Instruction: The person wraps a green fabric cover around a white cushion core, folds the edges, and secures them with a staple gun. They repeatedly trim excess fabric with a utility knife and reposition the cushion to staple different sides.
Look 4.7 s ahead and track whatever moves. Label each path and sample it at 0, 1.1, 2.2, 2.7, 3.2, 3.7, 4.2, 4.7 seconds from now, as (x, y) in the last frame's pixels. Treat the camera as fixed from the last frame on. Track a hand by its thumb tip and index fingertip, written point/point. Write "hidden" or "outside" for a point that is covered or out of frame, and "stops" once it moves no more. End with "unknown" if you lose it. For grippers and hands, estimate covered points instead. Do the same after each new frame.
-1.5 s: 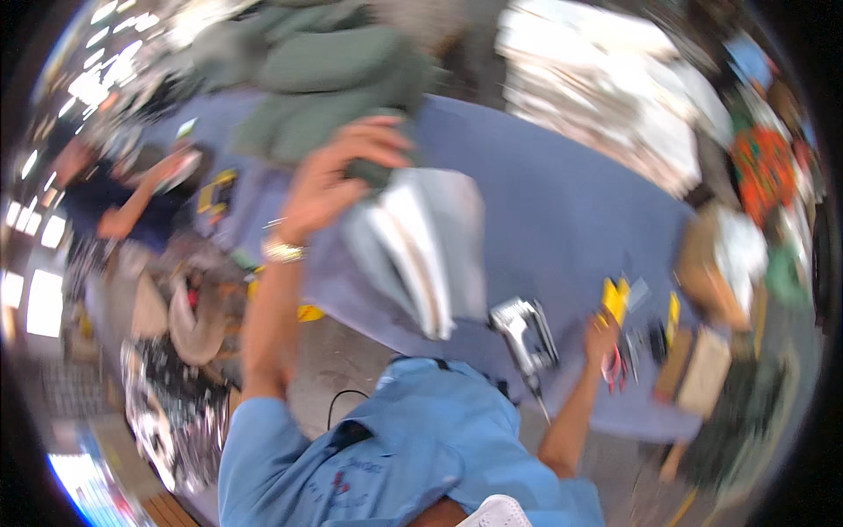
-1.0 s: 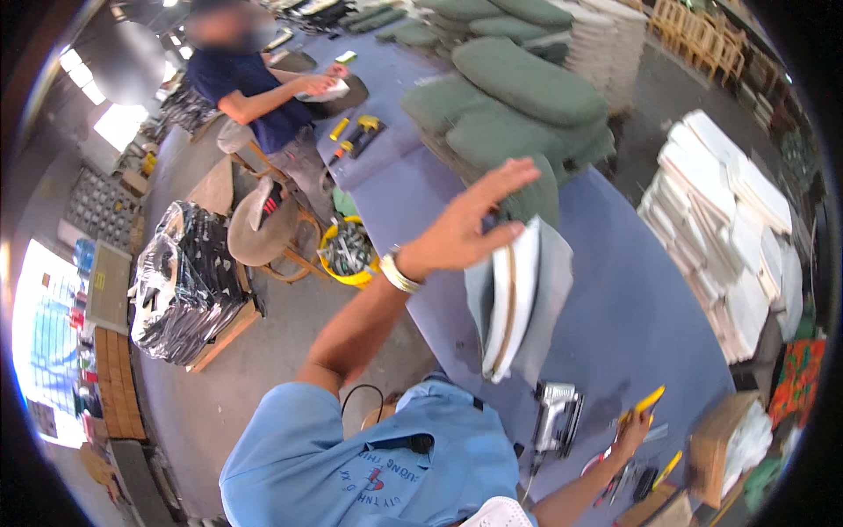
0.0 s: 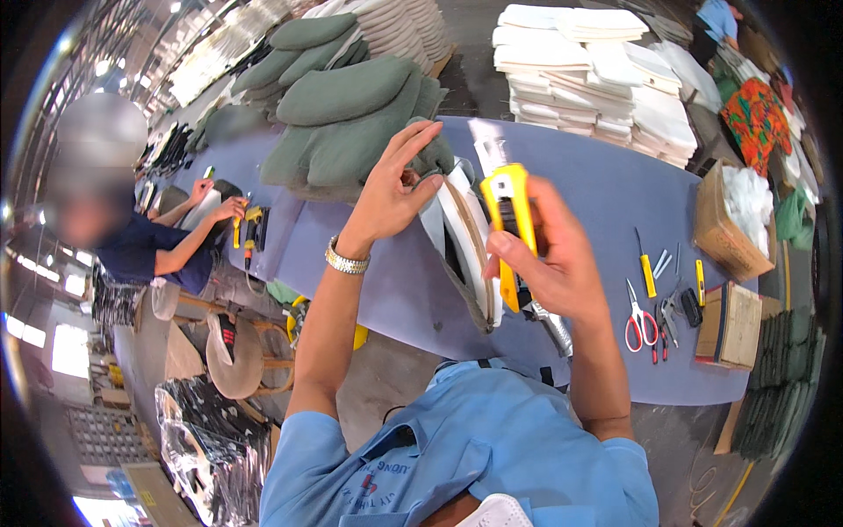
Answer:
white cushion with green fabric cover: (457, 231) (454, 227) (466, 229) (482, 230) (477, 227) (464, 226) (471, 226) (462, 229)
large yellow utility knife: (508, 221) (461, 203) (501, 227) (515, 208) (512, 222) (479, 220) (483, 215) (474, 223)
left hand: (435, 181)/(441, 125) (419, 185)/(430, 132) (433, 200)/(453, 135) (464, 194)/(482, 138) (467, 190)/(456, 136) (438, 199)/(447, 141) (438, 197)/(452, 139) (432, 204)/(442, 145)
right hand: (492, 237)/(493, 191) (460, 218)/(469, 202) (482, 237)/(496, 217) (493, 211)/(506, 210) (504, 205)/(495, 216) (471, 229)/(487, 225) (476, 227)/(489, 217) (470, 233)/(483, 223)

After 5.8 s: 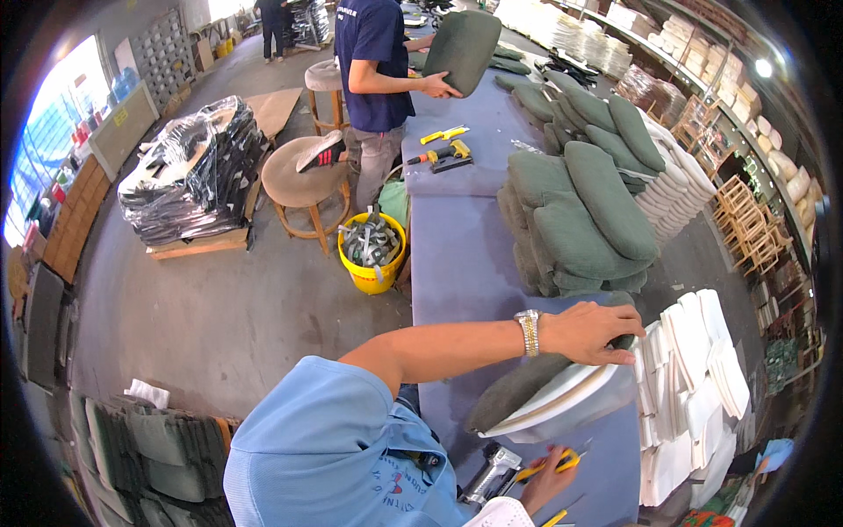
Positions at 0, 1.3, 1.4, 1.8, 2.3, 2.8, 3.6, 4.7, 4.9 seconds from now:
white cushion with green fabric cover: (560, 386) (537, 353) (528, 348) (499, 317) (466, 285) (496, 277) (465, 291) (474, 368) (479, 402)
large yellow utility knife: (553, 464) (511, 509) (515, 503) (525, 375) (404, 201) (505, 414) (524, 506) stops
left hand: (627, 365)/(637, 337) (538, 308)/(548, 288) (521, 305)/(531, 281) (484, 284)/(498, 255) (474, 255)/(483, 244) (483, 272)/(491, 243) (418, 238)/(418, 233) (412, 306)/(411, 318) (404, 359)/(409, 381)
right hand: (559, 447)/(558, 450) (525, 496)/(522, 499) (527, 490)/(525, 493) (575, 378)/(577, 386) (445, 222)/(454, 212) (504, 414)/(513, 415) (526, 425)/(530, 427) (556, 430)/(557, 425) (556, 443)/(564, 442)

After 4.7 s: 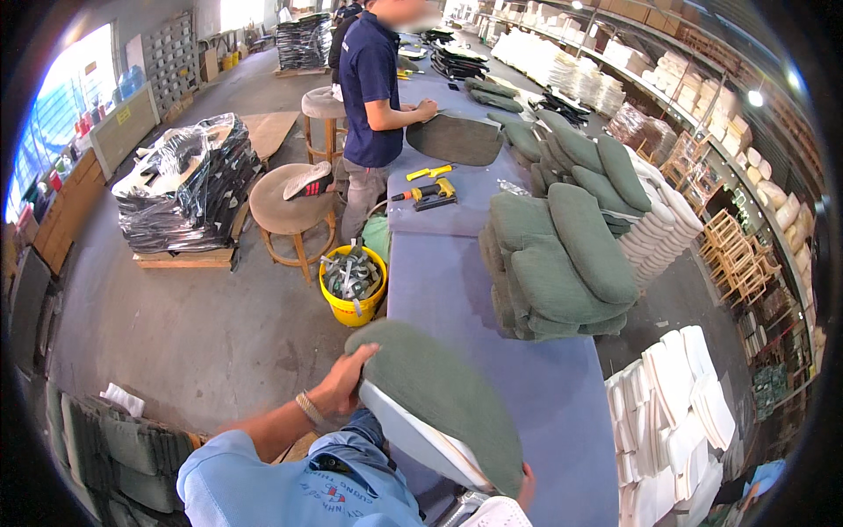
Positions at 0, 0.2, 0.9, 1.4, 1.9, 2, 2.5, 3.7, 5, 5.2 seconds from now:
white cushion with green fabric cover: (439, 408) (444, 441) (444, 457) (472, 474) (461, 465) stops
large yellow utility knife: outside outside outside outside outside outside outside outside (474, 517) (472, 503)
left hand: (376, 345)/(376, 356) (368, 396)/(374, 417) outside (513, 495)/(547, 482) (476, 491)/(524, 483) (477, 491)/(524, 482) (479, 492)/(509, 499) (512, 484)/(512, 482) (500, 489)/(507, 488) (505, 483)/(509, 482)
right hand: (523, 470)/(525, 465) (523, 482)/(533, 481) (501, 494)/(526, 498) (483, 492)/(513, 497) (493, 494)/(494, 500) (495, 494)/(492, 500) (488, 520)/(491, 521) (484, 492)/(487, 496) (498, 511)/(494, 498) (494, 493)/(481, 491)

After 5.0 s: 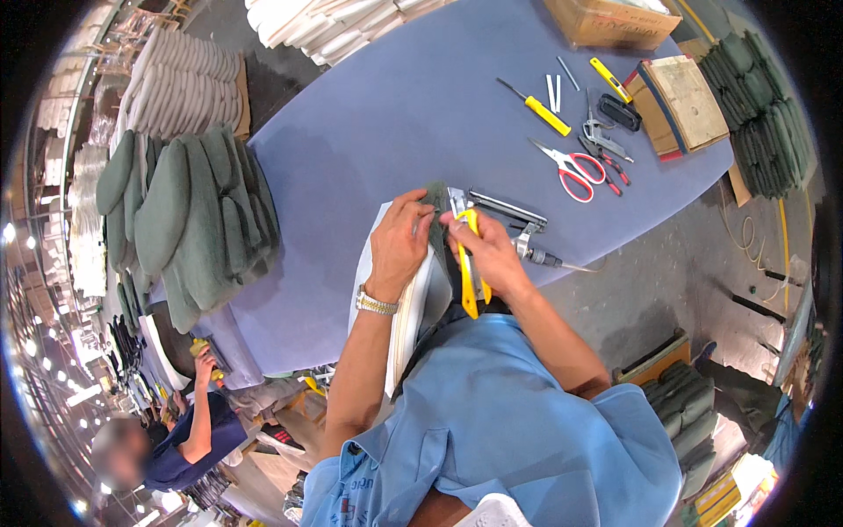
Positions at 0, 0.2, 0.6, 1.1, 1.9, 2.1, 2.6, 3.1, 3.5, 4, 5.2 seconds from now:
large yellow utility knife: (469, 254) (451, 258) (443, 257) (442, 256) (440, 260) (439, 260) (472, 269) (418, 277) (389, 285) (422, 270) (401, 215)
left hand: (428, 216)/(425, 208) (421, 209)/(417, 205) (419, 202)/(415, 201) (418, 202)/(414, 202) (417, 196)/(414, 200) (414, 192)/(413, 196) (414, 198)/(411, 192) (411, 239)/(419, 242) (390, 246)/(390, 234) (442, 263)/(438, 237) (427, 195)/(418, 192)
right hand: (458, 215)/(445, 219) (435, 226)/(439, 238) (429, 223)/(433, 233) (427, 224)/(433, 234) (424, 230)/(432, 237) (424, 232)/(430, 240) (452, 251)/(456, 249) (432, 290)/(427, 239) (442, 242)/(453, 222) (459, 219)/(465, 217) (445, 214)/(451, 226)

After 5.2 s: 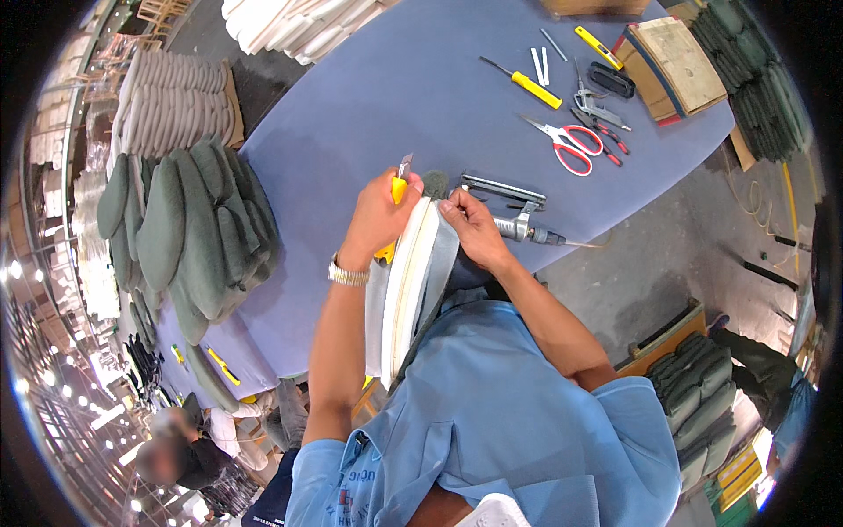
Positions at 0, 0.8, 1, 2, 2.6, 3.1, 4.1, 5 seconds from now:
large yellow utility knife: (394, 211) (415, 214) (416, 213) (427, 215) (427, 220) (429, 213) (430, 217) (476, 206)
left hand: (418, 188)/(409, 186) (421, 217)/(405, 216) (423, 218)/(406, 216) (433, 219)/(419, 213) (434, 224)/(421, 217) (435, 220)/(423, 214) (438, 224)/(424, 218) (441, 247)/(424, 203)
right hand: (440, 205)/(447, 216) (431, 206)/(440, 217) (434, 207)/(442, 218) (445, 203)/(448, 214) (456, 206)/(459, 217) (459, 204)/(459, 214) (464, 207)/(464, 214) (479, 185)/(470, 191)

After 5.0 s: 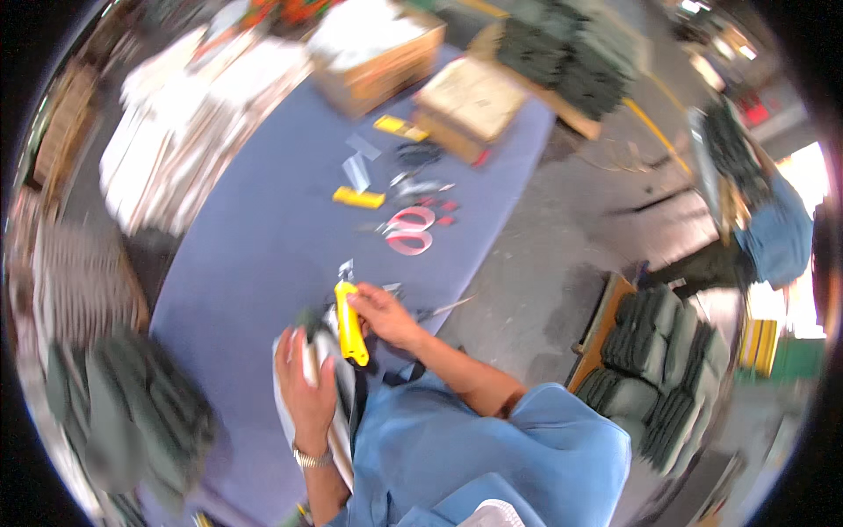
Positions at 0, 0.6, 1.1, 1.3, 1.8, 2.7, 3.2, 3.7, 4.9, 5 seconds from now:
white cushion with green fabric cover: (323, 395) (317, 408) (328, 385) (329, 348) (322, 393) (308, 437) (311, 423) (315, 423) (311, 417) (310, 417)
large yellow utility knife: (349, 318) (384, 253) stops
left hand: (331, 362)/(304, 333) (335, 353)/(312, 319) (345, 443)/(305, 435) (331, 454)/(318, 449) (337, 460)/(339, 446) (315, 400)/(271, 370) (351, 383)/(320, 346) (343, 385)/(326, 350) (340, 387)/(328, 360) (340, 385)/(328, 360)
right hand: (346, 300)/(342, 306) (326, 329)/(316, 317) (343, 290)/(344, 270) (338, 270)/(342, 259) (309, 293)/(310, 286) (317, 354)/(317, 351) (339, 360)/(335, 350) (347, 371)/(336, 363) (365, 329)/(364, 309) (373, 318)/(367, 289)

